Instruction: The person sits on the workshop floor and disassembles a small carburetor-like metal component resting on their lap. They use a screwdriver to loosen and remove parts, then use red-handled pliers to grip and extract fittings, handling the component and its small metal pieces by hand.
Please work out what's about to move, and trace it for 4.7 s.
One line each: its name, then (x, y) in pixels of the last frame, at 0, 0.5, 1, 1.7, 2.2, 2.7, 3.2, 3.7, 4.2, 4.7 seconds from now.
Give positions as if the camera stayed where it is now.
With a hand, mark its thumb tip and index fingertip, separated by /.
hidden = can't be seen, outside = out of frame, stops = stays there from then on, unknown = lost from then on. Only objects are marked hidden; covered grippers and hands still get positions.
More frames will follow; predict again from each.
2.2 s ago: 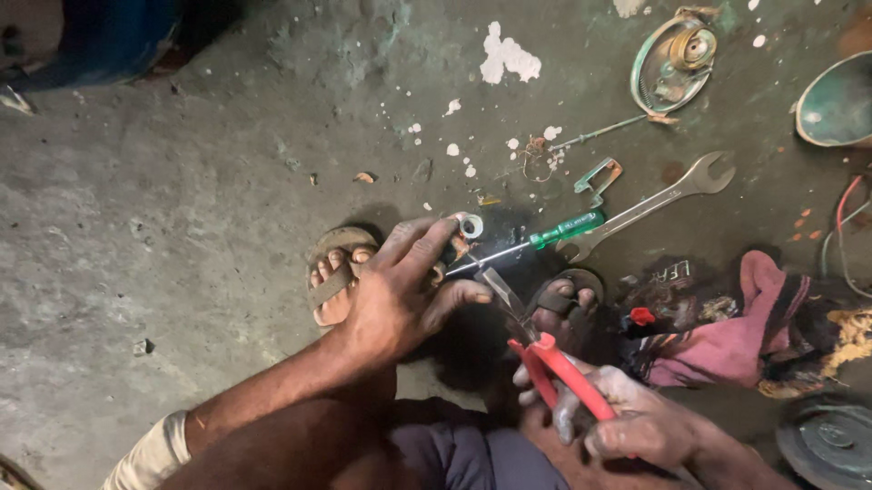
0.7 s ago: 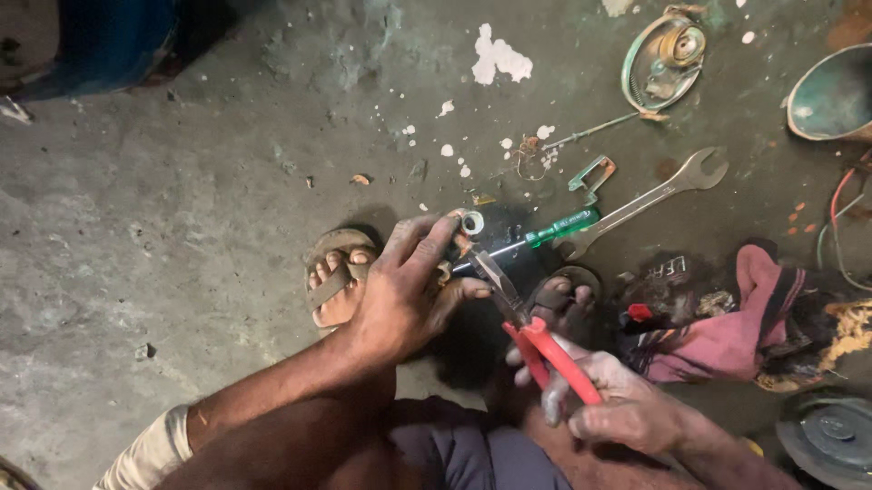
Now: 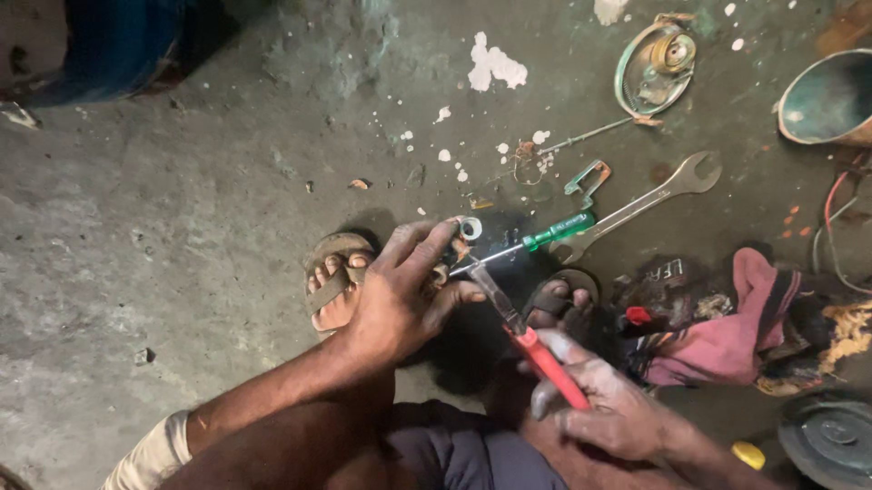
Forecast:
paint-stained metal spray gun body: (455, 250) (461, 258) (459, 255) (462, 248) (502, 285) (491, 282) (491, 284) (492, 274) (488, 262) (487, 267)
red-handled pliers: (522, 333) (548, 302) (527, 339) (581, 319) (625, 288) stops
thin metal pin: (473, 260) (478, 270) (475, 266) (498, 283) (517, 296) (505, 291) (504, 294) (504, 284) (506, 267) (502, 274)
left hand: (474, 293)/(453, 221) (477, 297)/(461, 232) (474, 293)/(459, 229) (473, 287)/(463, 218) (480, 322)/(511, 252) (458, 321)/(498, 252) (457, 325)/(501, 256) (459, 321)/(497, 245) (462, 310)/(491, 233) (463, 308)/(492, 240)
right hand: (566, 425)/(537, 407) (591, 352)/(588, 326) (567, 424)/(534, 394) (595, 347)/(601, 333) (549, 306)/(515, 319) (514, 302)/(512, 291) (521, 292)/(502, 311) (508, 295)/(506, 294) (514, 282)/(520, 271) (510, 286)/(517, 272)

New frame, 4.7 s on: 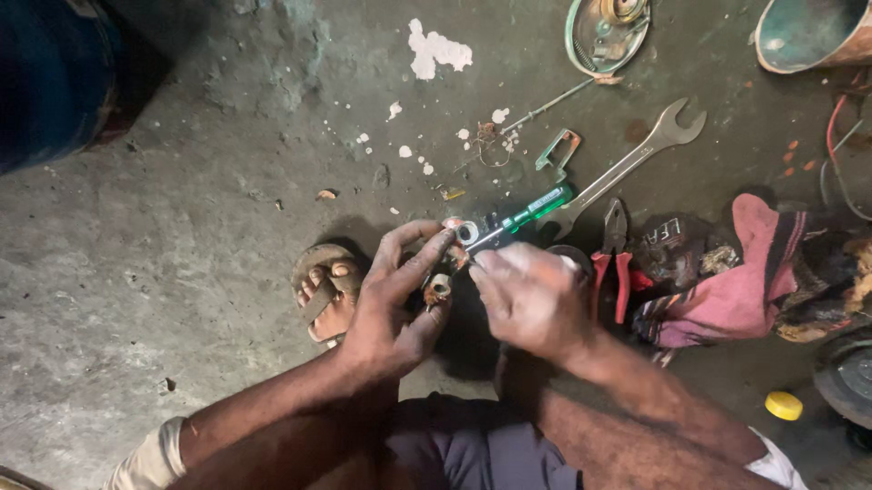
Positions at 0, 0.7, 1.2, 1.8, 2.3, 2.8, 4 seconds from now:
paint-stained metal spray gun body: (452, 260) (448, 261) (447, 273) (443, 265) (438, 259) (441, 261) (429, 262)
thin metal pin: (471, 264) (468, 264) (471, 280) (465, 270) (459, 260) (460, 263) (453, 265)
left hand: (437, 304)/(451, 233) (433, 307)/(448, 231) (436, 309)/(451, 245) (430, 309)/(442, 240) (431, 305)/(436, 234) (428, 308)/(441, 234) (433, 317)/(431, 241)
right hand: (481, 275)/(486, 260) (474, 284)/(481, 267) (480, 287)/(469, 313) (476, 294)/(462, 289) (476, 271)/(472, 254) (473, 284)/(472, 268) (468, 271)/(453, 259)

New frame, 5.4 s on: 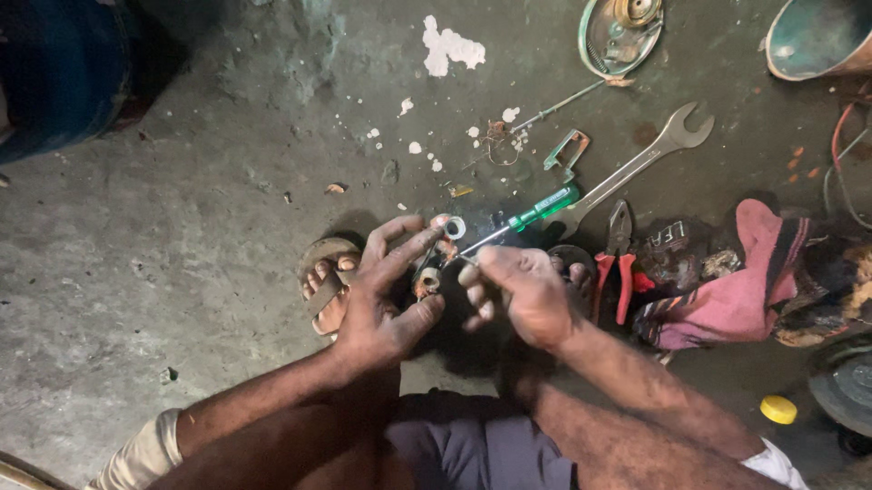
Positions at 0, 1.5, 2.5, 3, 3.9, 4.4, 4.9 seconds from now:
paint-stained metal spray gun body: (439, 255) (443, 255) (444, 252) (443, 251) (453, 255) (454, 258) (456, 262)
thin metal pin: (466, 260) (464, 258) (463, 256) (462, 256) (479, 262) (478, 266) (475, 286)
left hand: (437, 304)/(436, 235) (440, 306)/(440, 236) (441, 301)/(442, 231) (441, 302)/(442, 231) (453, 317)/(438, 222) (436, 297)/(425, 270) (440, 302)/(437, 261)
right hand: (488, 255)/(467, 280) (474, 270)/(470, 263) (474, 260)/(459, 274) (476, 260)/(460, 269) (489, 276)/(496, 278) (483, 283)/(490, 278) (485, 307)/(489, 306)

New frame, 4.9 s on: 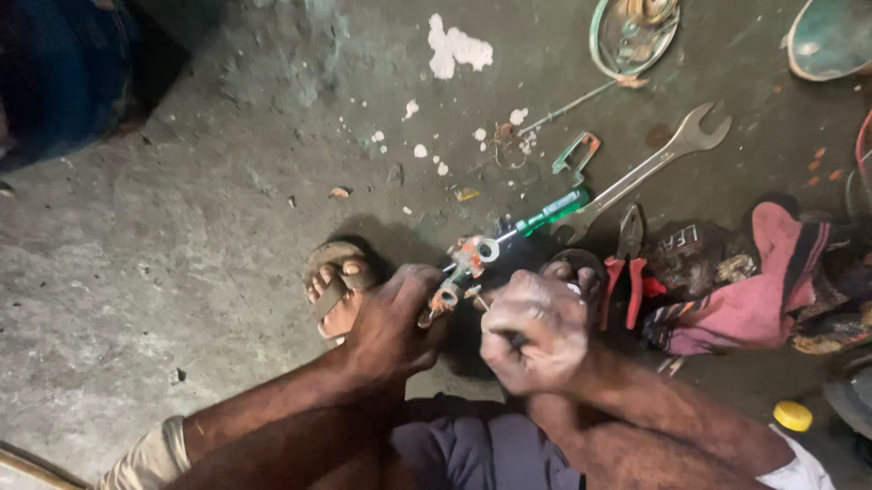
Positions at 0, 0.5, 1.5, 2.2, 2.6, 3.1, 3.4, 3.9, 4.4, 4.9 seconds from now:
paint-stained metal spray gun body: (462, 272) (461, 265) (467, 280) (406, 243) (398, 239) (405, 230) (421, 220) (433, 201) (433, 198) (427, 205)
thin metal pin: (481, 301) (486, 284) (492, 297) hidden hidden hidden hidden hidden hidden hidden
left hand: (445, 313)/(443, 271) (445, 308)/(443, 251) (446, 316)/(456, 258) (404, 284)/(391, 229) (396, 286)/(386, 227) (406, 279)/(400, 226) (424, 260)/(419, 213) (435, 229)/(426, 186) (431, 227)/(423, 182) (450, 244)/(448, 201)
right hand: (491, 322)/(495, 323) (503, 300)/(523, 266) (489, 328)/(496, 336) (520, 251)/(526, 240) (446, 263)/(455, 242) (488, 272)/(482, 219) (652, 193)/(642, 187) outside (654, 24)/outside (570, 215)/(571, 200)

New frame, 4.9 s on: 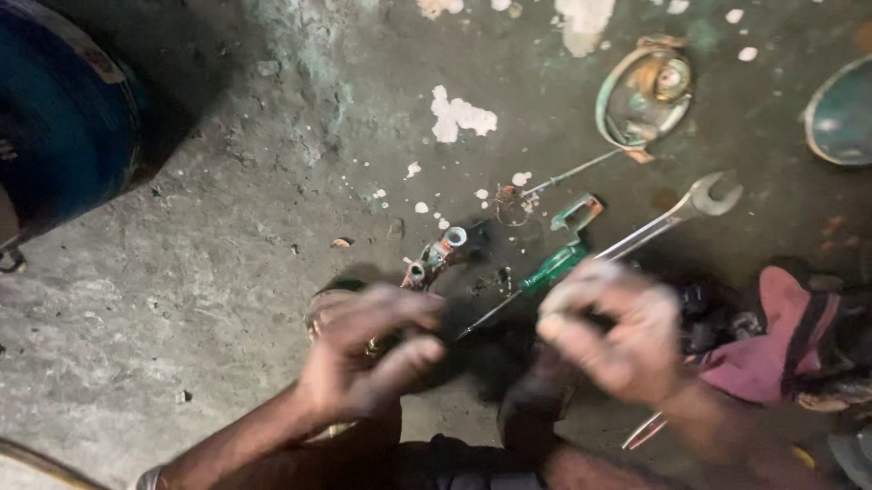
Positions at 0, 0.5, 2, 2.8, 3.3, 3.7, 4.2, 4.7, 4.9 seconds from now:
thin metal pin: hidden (535, 372) (491, 371) (495, 391) (504, 394) (496, 397) (493, 372) hidden hidden
left hand: (433, 354)/(434, 306) (483, 380)/(483, 397) (466, 365)/(483, 349) (476, 386)/(483, 373) (488, 416)/(490, 402) (483, 408)/(485, 396) (480, 382)/(482, 374) (474, 381)/(461, 318) (392, 338)/(329, 268)
right hand: (554, 329)/(556, 314) (500, 392)/(505, 338) (515, 393)/(509, 376) (520, 415)/(519, 405) (516, 384)/(526, 392) (509, 393)/(521, 393) (500, 368)/(512, 374) (549, 304)/(551, 302) (673, 137)/(667, 127)

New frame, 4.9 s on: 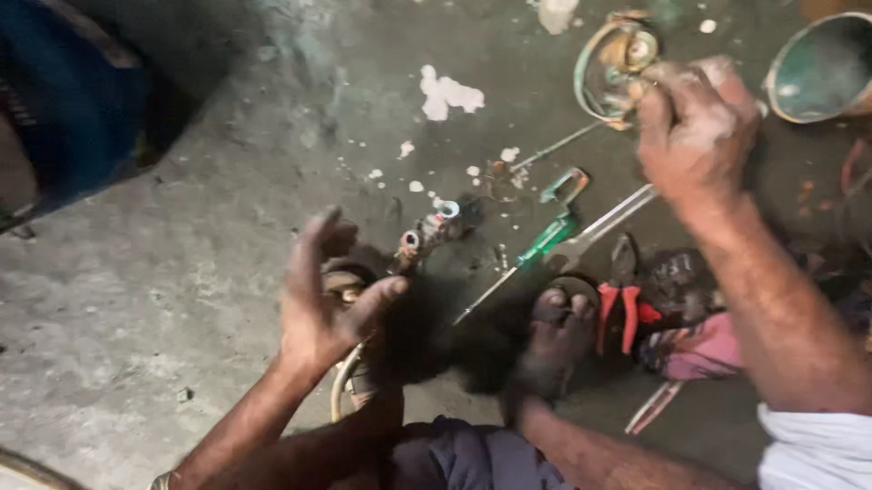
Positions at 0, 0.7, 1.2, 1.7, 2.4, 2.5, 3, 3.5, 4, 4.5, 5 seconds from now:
paint-stained metal spray gun body: (426, 234) (449, 234) (454, 259) (491, 290) (476, 298) (472, 290) (427, 266) (424, 257) (431, 266) (434, 256) (434, 264)
small metal trigger lever: hidden (432, 266) (436, 310) hidden hidden hidden (461, 320) (467, 334) (441, 308) (441, 315) (434, 327)
left hand: (397, 286)/(335, 219) (403, 303)/(422, 298) (407, 359)/(405, 313) (451, 394)/(440, 366) (440, 396)/(417, 381) (442, 385)/(419, 359) (384, 369)/(365, 330) (395, 355)/(368, 322) (391, 373)/(381, 328) (387, 361)/(389, 301) (382, 367)/(398, 332)
right hand: (644, 80)/(638, 71) (451, 305)/(436, 289) (450, 353)/(458, 251) (523, 332)/(447, 260) (486, 363)/(465, 253) (477, 362)/(471, 247) (462, 349)/(447, 294) (463, 361)/(476, 332) (434, 341)/(440, 322) (444, 347)/(451, 260) (439, 354)/(439, 272)

